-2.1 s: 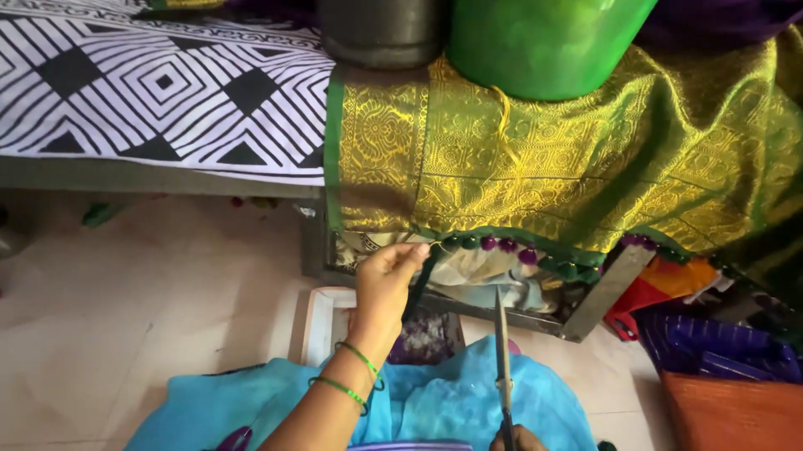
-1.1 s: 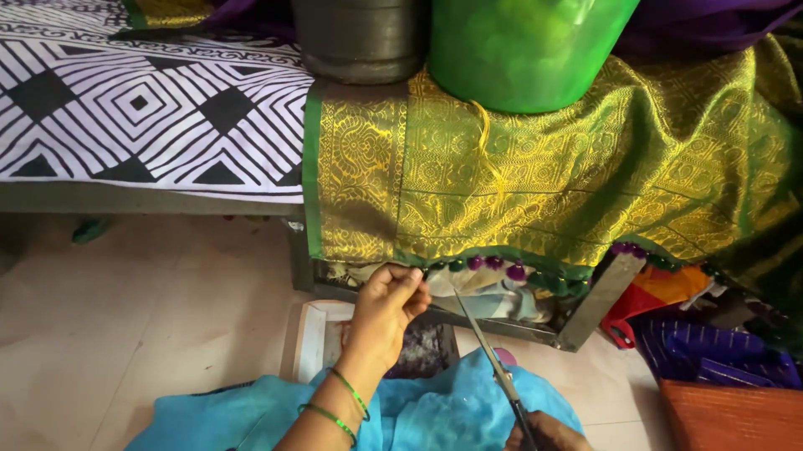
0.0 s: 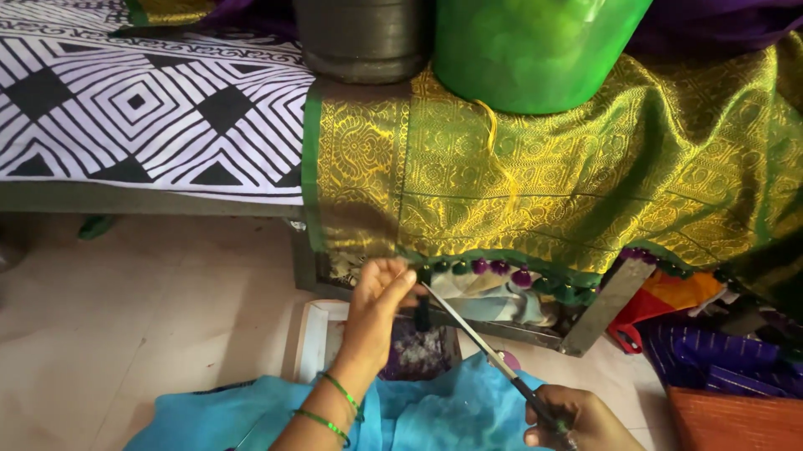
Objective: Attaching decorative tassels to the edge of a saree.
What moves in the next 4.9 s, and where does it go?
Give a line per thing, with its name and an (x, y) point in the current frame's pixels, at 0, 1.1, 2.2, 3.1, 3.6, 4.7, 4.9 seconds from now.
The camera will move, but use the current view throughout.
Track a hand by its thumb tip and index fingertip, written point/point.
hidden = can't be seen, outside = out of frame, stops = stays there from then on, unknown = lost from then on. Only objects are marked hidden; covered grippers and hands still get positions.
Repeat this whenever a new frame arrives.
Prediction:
black-handled scissors: (514, 378) (516, 300) hidden hidden hidden hidden hidden
green thread bundle with needle: (422, 308) (426, 325) hidden (417, 402) (424, 339) (492, 391) (507, 403)
left hand: (407, 276)/(408, 277) (430, 288)/(441, 291) (419, 318)/(429, 322) (419, 374)/(437, 392) (362, 297)/(364, 286) (469, 356)/(469, 330) (492, 441)/(497, 387)
right hand: (528, 442)/(534, 427) (537, 360)/(544, 311) unknown

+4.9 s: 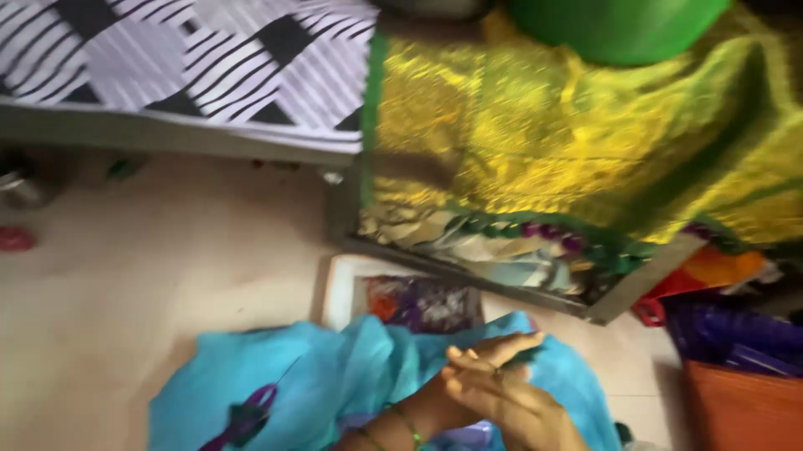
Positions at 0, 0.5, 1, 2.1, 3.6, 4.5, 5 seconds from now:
green thread bundle with needle: (522, 358) (264, 402) (248, 388) stops
purple thread bundle with needle: (248, 413) (248, 413) (248, 413) (214, 433) (489, 372) hidden hidden
left hand: (511, 392)/(517, 342) (188, 361)/(196, 312) (181, 410)/(183, 347) (324, 398)/(312, 372) (486, 224)/(487, 241) (464, 266)/(472, 265) (465, 269)/(475, 263)
right hand: (493, 408)/(469, 382) (344, 369)/(330, 353) (261, 400)/(254, 410) (325, 388)/(305, 378) (544, 352)/(534, 298) (483, 293)/(473, 293) (484, 295)/(475, 293)

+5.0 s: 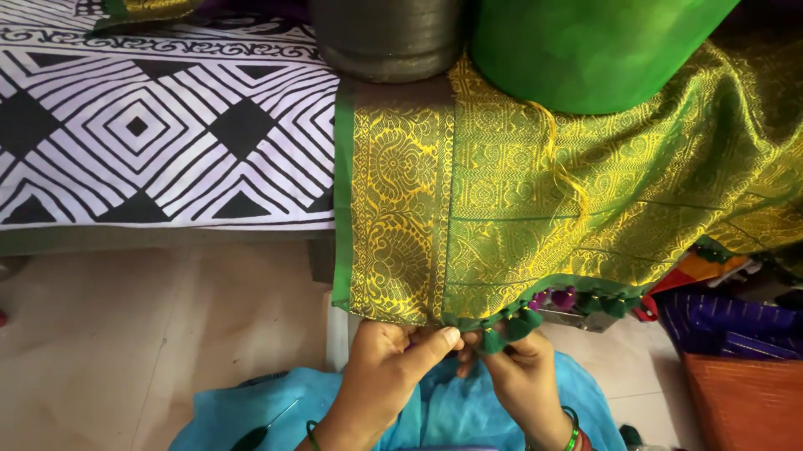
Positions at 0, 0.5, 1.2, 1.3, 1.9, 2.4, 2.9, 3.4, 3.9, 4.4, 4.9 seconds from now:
purple thread bundle with needle: hidden (442, 359) (460, 336) (463, 337) (471, 324) (469, 305) (550, 282) (443, 349) (443, 321) (431, 327) (446, 311)
purple comb: outside outside outside outside outside outside outside outside outside outside (543, 339)
green and gold saree: (552, 204) (553, 200) (566, 200) (566, 202) (573, 202) (566, 198) (563, 195) (559, 204) (546, 215) (529, 225) (560, 227)
left hand: (454, 335)/(463, 326) (448, 305)/(459, 315) (456, 307)/(470, 329) (457, 311)/(477, 331) (459, 297)/(477, 305) (454, 289)/(476, 309) (450, 306)/(454, 322) (450, 325)/(463, 331) (429, 311)/(430, 306) (451, 289)/(460, 281) (456, 292)/(464, 291)
right hand: (477, 339)/(467, 338) (482, 342)/(488, 332) (489, 318)/(497, 315) (505, 305)/(511, 303) (523, 277)/(522, 278) (591, 242)/(604, 245) (719, 261)/(731, 273) (480, 401)/(459, 397) (458, 300)/(452, 292) (451, 429)/(448, 414) (531, 379)/(507, 346)

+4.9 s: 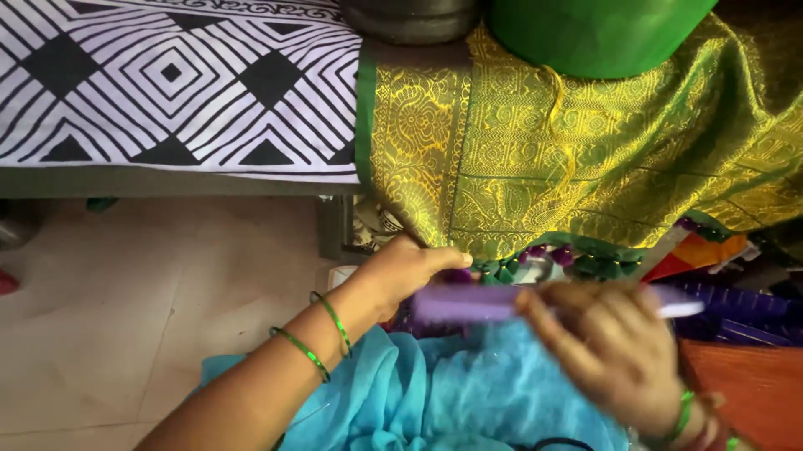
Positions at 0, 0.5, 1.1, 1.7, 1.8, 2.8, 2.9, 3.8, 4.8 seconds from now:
purple thread bundle with needle: (454, 277) (451, 285) (452, 292) (449, 320) (451, 315) (450, 308) (433, 322) (443, 269) hidden
purple comb: (546, 302) (540, 305) (526, 355) (469, 416) (469, 416) (469, 416) (469, 416) (469, 416) hidden
left hand: (464, 259)/(472, 260) (466, 263)/(469, 266) (463, 265)/(472, 270) (453, 302)/(467, 315) (455, 300)/(462, 302) (478, 267)/(483, 279) (484, 275)/(483, 268) (480, 294)/(480, 282) (465, 264)/(471, 260)
right hand: (534, 335)/(513, 301) (551, 319)/(516, 289) (522, 380)/(496, 363) (490, 275)/(459, 281) (476, 274)/(458, 273) unknown

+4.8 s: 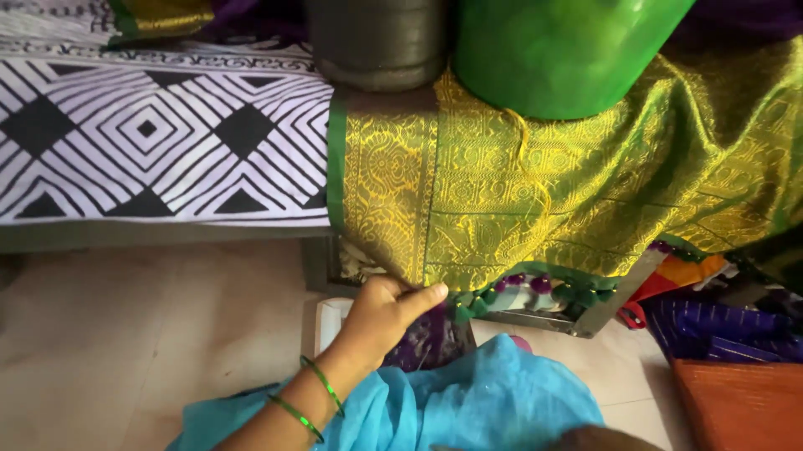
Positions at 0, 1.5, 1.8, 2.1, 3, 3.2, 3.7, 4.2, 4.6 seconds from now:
green and gold saree: (542, 200) (546, 220) (551, 216) (547, 217) (547, 211) (549, 203) (546, 210) stops
left hand: (442, 292)/(450, 287) (426, 316)/(430, 322) (447, 313)/(451, 316) (438, 321)/(435, 318) (447, 313)/(451, 315) (445, 310)/(452, 310) (446, 311)/(451, 316) (436, 304)/(446, 314) (425, 293)/(434, 302)

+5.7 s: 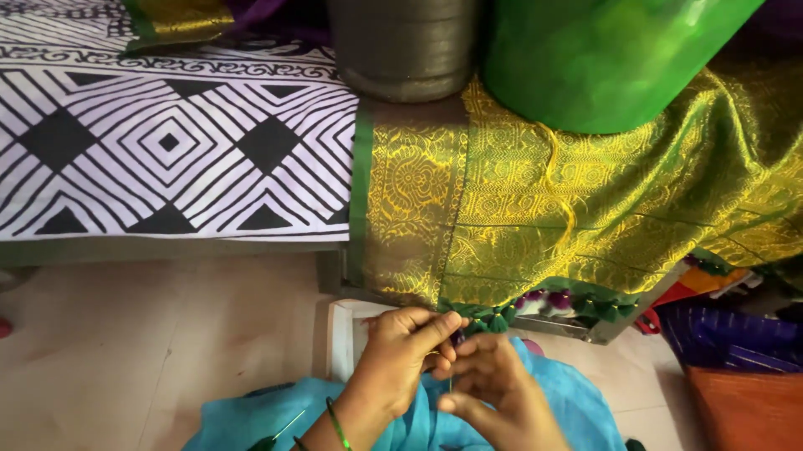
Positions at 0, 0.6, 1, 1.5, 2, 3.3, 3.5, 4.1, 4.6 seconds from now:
green and gold saree: (567, 213) (583, 212) (592, 211) (589, 208) (586, 211) (592, 209) (582, 205) stops
thin gold thread strand: (450, 380) (461, 319) (440, 311) (458, 314) (461, 330) hidden hidden (470, 327) hidden
left hand: (450, 317)/(460, 328) (459, 335)/(465, 313) (447, 323)/(451, 326) (454, 324)/(455, 328) (451, 328)/(457, 327) (439, 322)/(441, 313) (446, 323)/(448, 318) (450, 328)/(451, 321) (436, 321)/(440, 309)
right hand: (450, 407)/(456, 356) (486, 304)/(474, 295) (445, 316)/(436, 308) (463, 326)/(457, 306) (474, 343)/(477, 326) (444, 301)/(442, 291) (446, 310)/(455, 301) (510, 356)/(494, 343) (450, 306)/(445, 299)

